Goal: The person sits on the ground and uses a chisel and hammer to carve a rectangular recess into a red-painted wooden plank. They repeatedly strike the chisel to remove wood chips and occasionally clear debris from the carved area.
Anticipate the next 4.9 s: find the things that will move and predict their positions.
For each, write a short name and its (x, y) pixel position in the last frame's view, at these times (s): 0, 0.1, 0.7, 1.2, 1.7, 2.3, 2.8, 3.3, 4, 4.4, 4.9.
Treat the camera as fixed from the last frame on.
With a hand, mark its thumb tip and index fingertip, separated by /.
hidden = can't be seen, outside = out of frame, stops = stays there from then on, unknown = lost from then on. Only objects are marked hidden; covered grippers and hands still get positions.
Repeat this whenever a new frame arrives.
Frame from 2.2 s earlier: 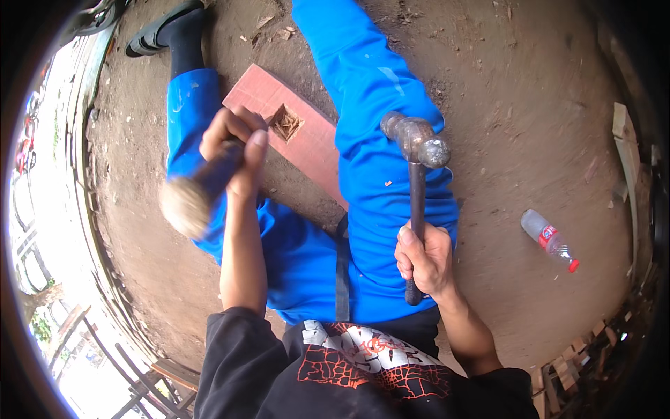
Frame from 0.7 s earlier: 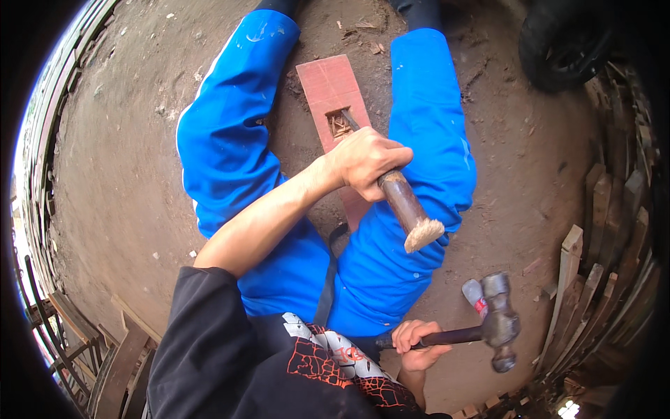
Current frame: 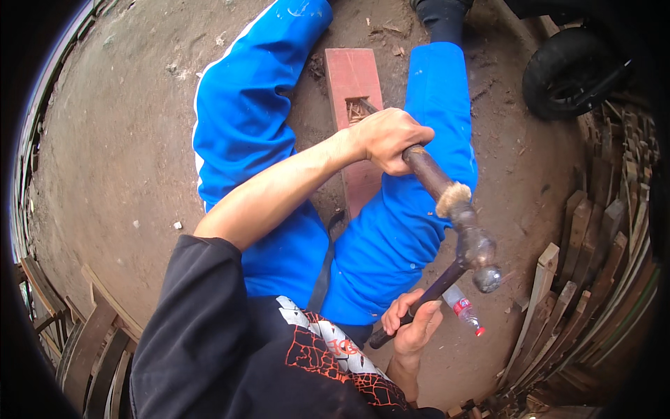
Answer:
wooden-handled chisel: (412, 154) (414, 154) (423, 135) (434, 171) (425, 160) (425, 155) (422, 158) (429, 128) (427, 114) (438, 125) (385, 85)
ball-peen hammer: (448, 279) (483, 299) (554, 345) (523, 295) (492, 286) (474, 304) (464, 274) (521, 280) (522, 248) (544, 251) (564, 274)
left hand: (411, 163)/(410, 146) (414, 160)/(411, 144) (428, 145)/(418, 131) (433, 180)/(432, 164) (423, 167)/(422, 151) (427, 163)/(421, 147) (422, 166)/(421, 153) (434, 138)/(423, 126) (436, 130)/(426, 116) (441, 126)/(433, 116) (397, 37)/(393, 46)
right hand: (442, 316)/(403, 311) (469, 326)/(422, 320) (552, 364)/(505, 341) (530, 309)/(486, 314) (488, 308)/(443, 315) (466, 322)/(415, 314) (475, 293)/(430, 304) (528, 300)/(477, 316) (537, 262)/(493, 293) (557, 268)/(515, 299) (588, 264)/(548, 294)

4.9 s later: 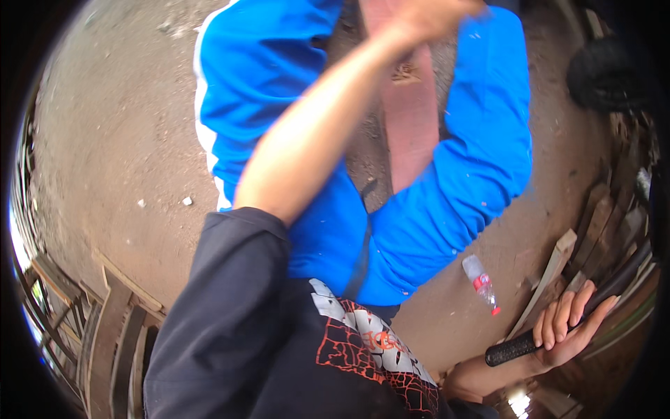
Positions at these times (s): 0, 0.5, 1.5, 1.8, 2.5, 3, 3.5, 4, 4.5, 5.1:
wooden-handled chisel: (460, 54) outside (447, 149) (445, 140) (425, 141) (456, 127) (475, 108) (495, 101) outside (421, 162)
ball-peen hammer: (591, 301) (506, 243) (468, 227) (465, 230) (480, 227) (472, 276) (542, 343) (573, 348) (509, 251) (451, 226)
left hand: outside/(460, 6) outside (457, 143)/(447, 134) (453, 137)/(446, 131) (441, 139)/(429, 125) (451, 141)/(453, 114) (478, 122)/(480, 106) (496, 117)/(488, 102) outside (428, 170)/(426, 139)
right hand: (611, 298)/(574, 316) (504, 256)/(474, 271) (457, 247)/(447, 255) (460, 245)/(449, 254) (490, 258)/(453, 263) (476, 323)/(427, 313) (531, 362)/(487, 342) (572, 363)/(533, 333) (509, 272)/(469, 288) (447, 246)/(427, 264)

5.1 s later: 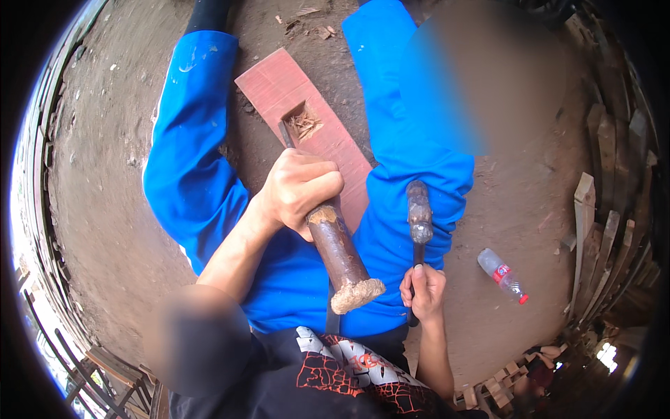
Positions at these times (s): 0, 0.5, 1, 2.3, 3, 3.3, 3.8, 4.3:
wooden-handled chisel: (323, 217) (339, 206) (345, 195) (372, 143) (369, 110) (389, 139) (390, 171) (383, 159)
ball-peen hammer: (419, 243) (421, 244) (422, 240) (472, 286) (533, 356) (489, 266) (460, 262) (543, 323)
left hand: (337, 219)/(317, 195) (347, 209)/(334, 182) (353, 205)/(338, 178) (375, 155)/(367, 138) (381, 121)/(366, 102) (388, 148)/(379, 131) (385, 178)/(378, 158) (382, 165)/(371, 149)
right hand: (417, 266)/(409, 287) (421, 263)/(413, 287) (422, 260)/(412, 283) (464, 305)/(414, 308) (547, 354)/(470, 343) (501, 285)/(448, 308) (472, 278)/(432, 299) (543, 349)/(486, 336)

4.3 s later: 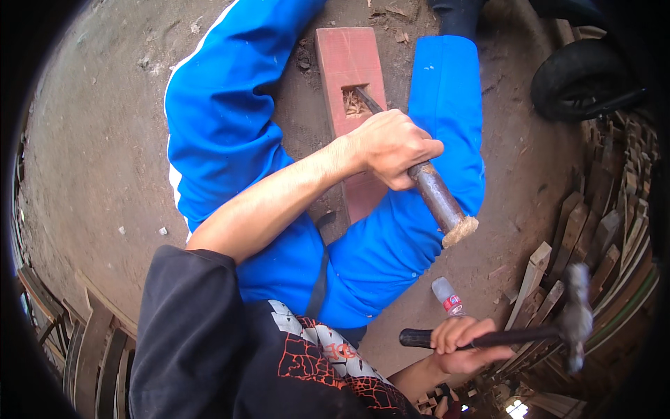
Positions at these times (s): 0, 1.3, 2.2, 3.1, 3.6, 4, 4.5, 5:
wooden-handled chisel: (417, 167) (439, 105) (408, 165) (416, 155) (421, 136) (426, 136) (399, 220) (321, 91)
ball-peen hammer: (513, 336) (527, 351) (469, 303) (484, 355) (467, 284) (480, 280) (444, 267) (424, 255)
left hand: (412, 171)/(412, 154) (443, 124)/(447, 100) (400, 167)/(406, 148) (409, 157)/(411, 140) (422, 142)/(423, 129) (423, 143)/(426, 128) (392, 222)/(405, 203) (373, 97)/(359, 94)
right hand: (510, 357)/(463, 341) (538, 363)/(486, 350) (465, 326)/(420, 329) (474, 357)/(433, 347) (487, 332)/(434, 325) (494, 327)/(440, 319) (435, 280)/(407, 294) (411, 260)/(395, 283)

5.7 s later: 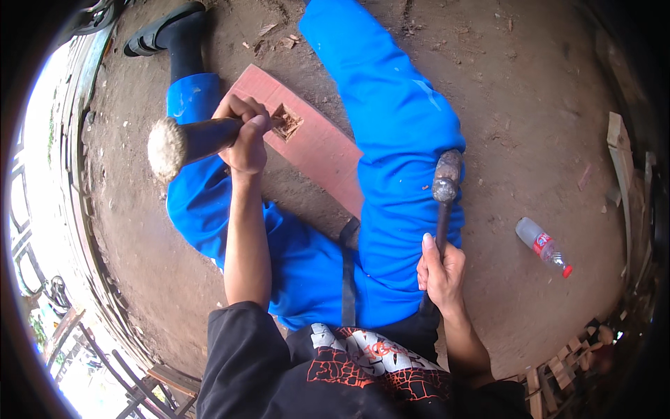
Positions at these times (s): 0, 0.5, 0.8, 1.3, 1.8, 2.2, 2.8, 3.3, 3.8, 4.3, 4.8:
wooden-handled chisel: (220, 134) (202, 102) (204, 144) (203, 151) (251, 93) (351, 180) (334, 137) (263, 108) (244, 124) (246, 131) (276, 143)
ball-peen hammer: (443, 220) (442, 220) (443, 218) (441, 218) (444, 221) (449, 220) (450, 217) (440, 225) (433, 239) (430, 250) (432, 247)
red-painted wooden plank: (306, 142) (306, 142) (306, 142) (306, 142) (306, 142) (306, 142) (306, 142) (310, 144) (305, 156) (304, 160) (319, 166)
left hand: (256, 119)/(245, 125) (213, 89)/(212, 100) (212, 122)/(215, 131) (218, 112)/(218, 125) (279, 87)/(277, 95) (357, 183)/(347, 167) (338, 143)/(334, 122) (275, 142)/(294, 82) (255, 154)/(260, 101) (258, 162)/(255, 112) (289, 184)/(269, 133)
right hand: (426, 238)/(426, 267) (425, 236)/(426, 265) (426, 235)/(426, 265) (426, 235)/(425, 264) (428, 235)/(425, 262) (432, 235)/(428, 263) (435, 232)/(430, 260) (424, 238)/(422, 263) (414, 260)/(415, 276) (414, 270)/(414, 285) (418, 266)/(414, 279)

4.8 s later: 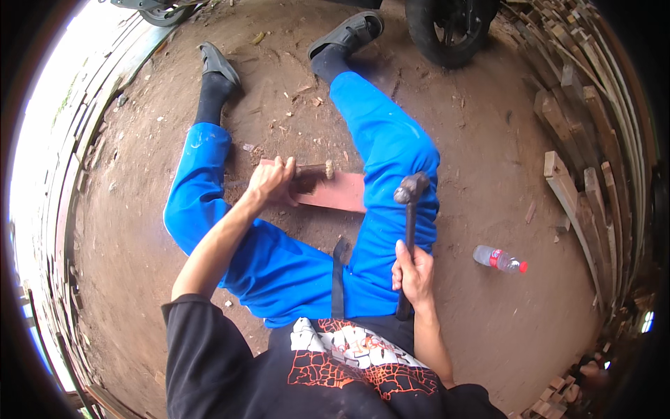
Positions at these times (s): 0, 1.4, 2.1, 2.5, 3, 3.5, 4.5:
wooden-handled chisel: (291, 170) (372, 256) (371, 242) (372, 244) (377, 246) (371, 250) (368, 249)
ball-peen hammer: (409, 230) (435, 218) stops
red-painted wooden plank: (322, 191) (340, 200) stops
left hand: (293, 205)/(288, 161) (388, 252)/(372, 249) (374, 250)/(371, 238) (374, 253)/(372, 241) (383, 252)/(375, 240) (379, 257)/(369, 243) (374, 255)/(365, 244)
right hand: (400, 244)/(397, 262) (425, 223)/(421, 246) stops

